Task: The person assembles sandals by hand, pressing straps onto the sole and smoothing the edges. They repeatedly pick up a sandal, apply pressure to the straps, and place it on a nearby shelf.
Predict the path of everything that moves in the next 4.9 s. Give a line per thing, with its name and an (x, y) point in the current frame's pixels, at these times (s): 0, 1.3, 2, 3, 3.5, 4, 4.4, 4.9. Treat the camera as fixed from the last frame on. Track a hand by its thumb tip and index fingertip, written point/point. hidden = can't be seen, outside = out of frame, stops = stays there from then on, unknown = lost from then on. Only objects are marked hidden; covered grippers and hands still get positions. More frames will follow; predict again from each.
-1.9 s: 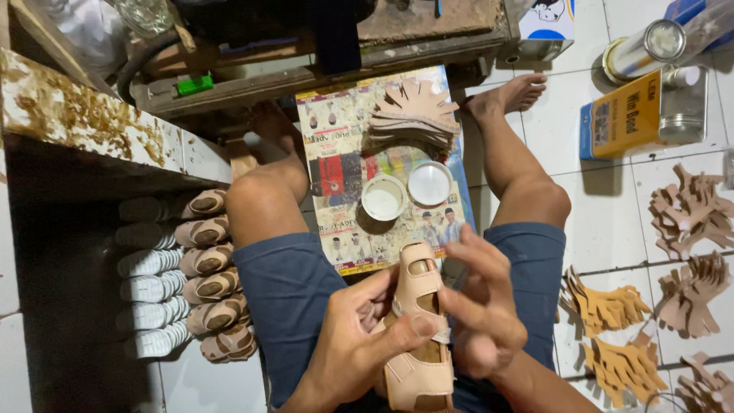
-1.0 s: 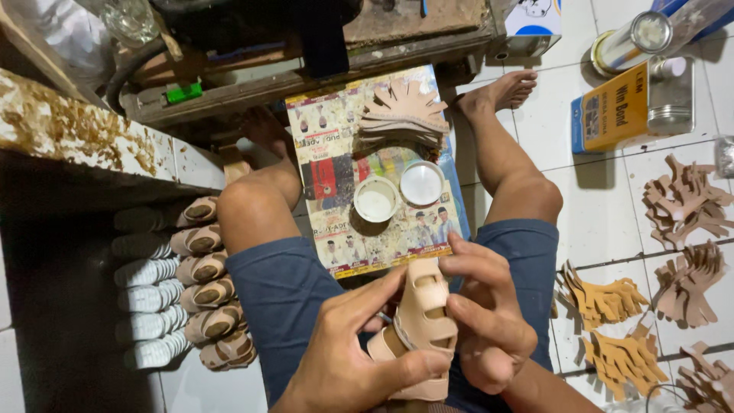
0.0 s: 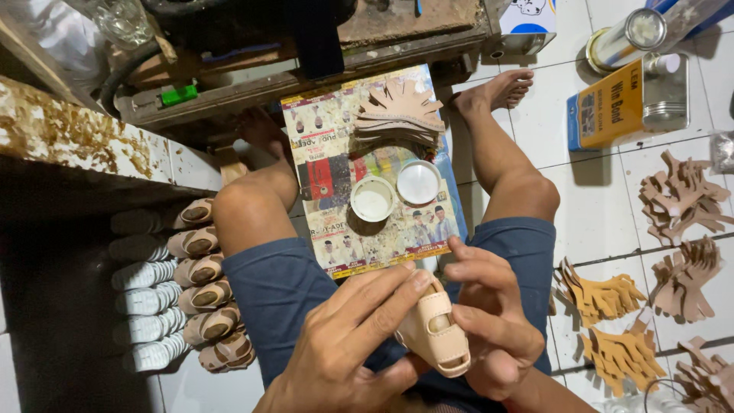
beige strapped sandal on a last: (434, 327) (284, 286) (359, 281) (396, 314) (395, 278) (411, 306) (419, 317) (431, 335)
left hand: (415, 353)/(418, 276) (209, 269)/(292, 240) (301, 246)/(362, 236) (362, 257)/(404, 260) (360, 245)/(403, 241) (393, 288)/(413, 248) (422, 323)/(413, 254) (444, 378)/(419, 275)
right hand: (511, 373)/(450, 313) (374, 223)/(376, 195) (437, 245)/(381, 243) (426, 351)/(404, 252) (471, 339)/(422, 289) (482, 328)/(429, 262) (495, 331)/(445, 266) (553, 376)/(465, 332)

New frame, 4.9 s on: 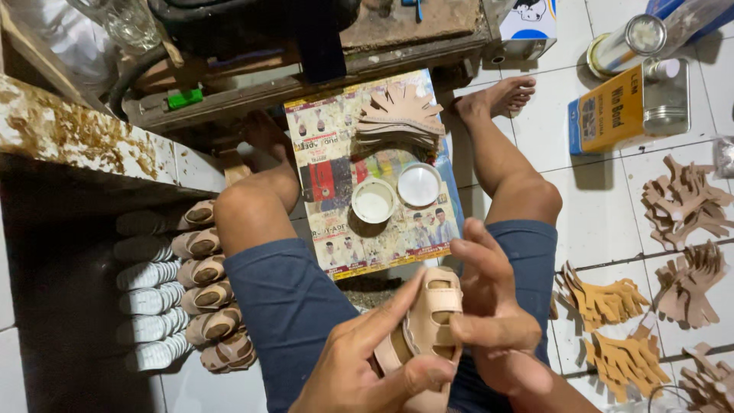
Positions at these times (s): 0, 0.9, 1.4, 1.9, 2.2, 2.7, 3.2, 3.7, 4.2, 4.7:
beige strapped sandal on a last: (429, 333) (438, 328) (432, 333) (295, 290) (52, 264) outside outside outside outside hidden
beige strapped sandal on a last: (217, 325) (217, 325) (217, 325) (217, 325) (217, 325) (217, 325) (217, 325) (206, 329) (182, 233) (288, 232)
left hand: (441, 375)/(418, 274) (414, 354)/(428, 305) (418, 356)/(418, 318) (238, 265)/(318, 233) (230, 264)/(227, 244) (193, 310)/(194, 296) (187, 305)/(188, 297) (188, 300)/(200, 296) (144, 259)/(155, 219) (241, 244)/(270, 208)
right hand: (549, 374)/(462, 329) (527, 367)/(467, 323) (549, 325)/(449, 293) (358, 232)/(379, 164) (149, 299)/(28, 150) outside (328, 211)/(316, 153) (448, 215)/(448, 186) (390, 227)/(382, 196) (372, 219)/(367, 194)

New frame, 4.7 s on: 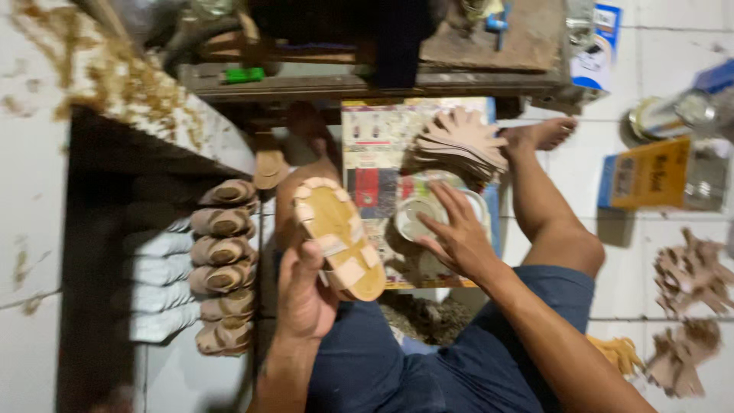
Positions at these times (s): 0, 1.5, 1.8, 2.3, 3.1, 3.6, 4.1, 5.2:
beige strapped sandal on a last: (338, 239) (443, 360) (439, 358) (444, 365) (438, 351) (444, 353) (446, 349) (442, 320)
left hand: (307, 249)/(329, 212) (458, 395)/(467, 387) (446, 409)/(454, 371) (454, 410)/(462, 382) outside (481, 405)/outside (477, 384)/(483, 405) (447, 340)/(476, 338)
right hand: (414, 238)/(415, 212) outside/(501, 353) outside/(480, 366) outside/(509, 362) outside/(502, 401) outside/(486, 377) outside/(496, 376) outside/(498, 366)

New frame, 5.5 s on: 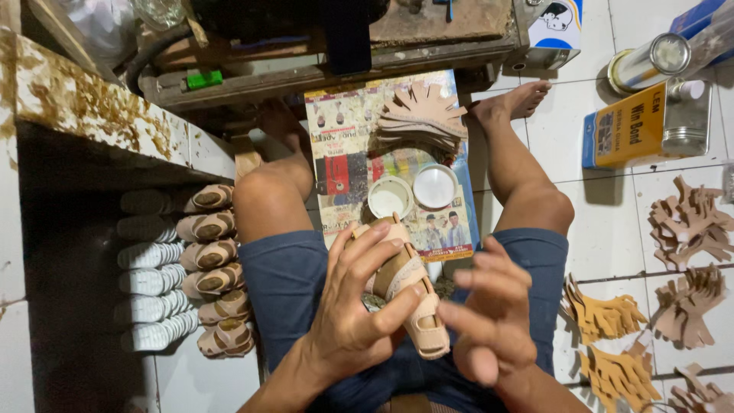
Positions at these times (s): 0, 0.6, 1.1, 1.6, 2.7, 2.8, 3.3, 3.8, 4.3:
beige strapped sandal on a last: (406, 287) (341, 272) (327, 273) (399, 284) (421, 304) (423, 311) (425, 330) (430, 327) (420, 304)
left hand: (407, 303)/(419, 291) (368, 296)/(328, 266) (356, 297)/(310, 255) (409, 302)/(391, 257) (439, 357)/(422, 259) (440, 356)/(426, 259) (443, 347)/(444, 278) (438, 307)/(445, 279) (414, 266)/(430, 263)
right hand: (488, 378)/(439, 304) (396, 244)/(399, 212) (415, 240)/(421, 243) (470, 317)/(405, 261) (488, 346)/(457, 296) (469, 339)/(442, 289) (510, 364)/(469, 302) (533, 379)/(474, 316) outside/(468, 343)

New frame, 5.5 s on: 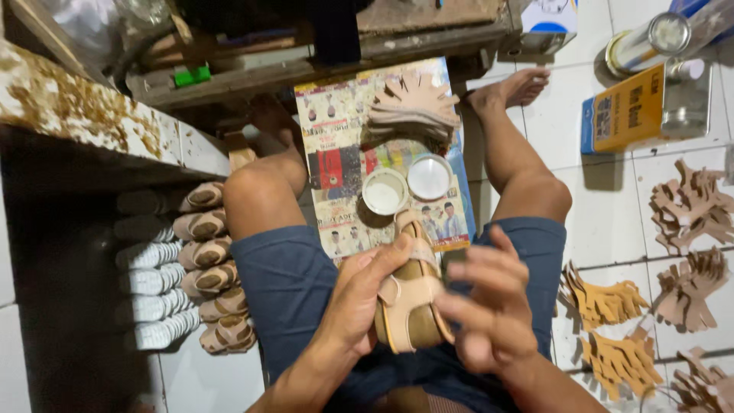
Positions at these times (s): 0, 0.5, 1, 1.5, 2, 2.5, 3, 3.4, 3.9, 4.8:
beige strapped sandal on a last: (411, 285) (414, 290) (414, 288) (389, 282) (326, 275) (384, 283) (400, 298) (401, 303) (412, 319) (423, 315)
left hand: (399, 240)/(422, 255) (402, 243)/(431, 249) (395, 247)/(429, 249) (381, 269)/(387, 236) (298, 254)/(325, 240) (378, 256)/(391, 238) (398, 277)/(408, 254) (403, 288)/(412, 256) (422, 317)/(424, 261) (442, 351)/(433, 255)
right hand: (477, 349)/(439, 296) (490, 403)/(441, 340) outside/(449, 337) (479, 365)/(432, 284) (393, 224)/(405, 207) (449, 329)/(407, 277) (467, 341)/(420, 291) (477, 360)/(425, 300) (496, 347)/(439, 285) (524, 360)/(463, 295)

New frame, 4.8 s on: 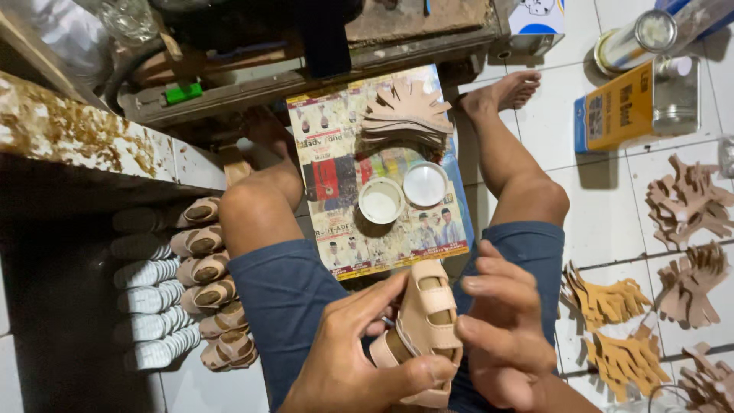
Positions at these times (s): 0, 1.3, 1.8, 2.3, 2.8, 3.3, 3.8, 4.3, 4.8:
beige strapped sandal on a last: (422, 330) (435, 331) (444, 336) (445, 337) (438, 325) (316, 279) (319, 287) (387, 301) (364, 297)
left hand: (442, 368)/(430, 268) (444, 379)/(423, 273) (430, 367)/(428, 283) (425, 353)/(433, 294) (430, 342)/(425, 319) (272, 292)/(313, 239) (264, 254)/(338, 240) (350, 253)/(396, 256) (330, 259)/(380, 262)
right hand: (526, 374)/(462, 308) (544, 393)/(469, 330) (531, 392)/(469, 322) (556, 403)/(472, 331) (550, 374)/(469, 323) (395, 245)/(390, 225) (418, 225)/(409, 229) (415, 344)/(387, 273) (389, 368)/(371, 288)

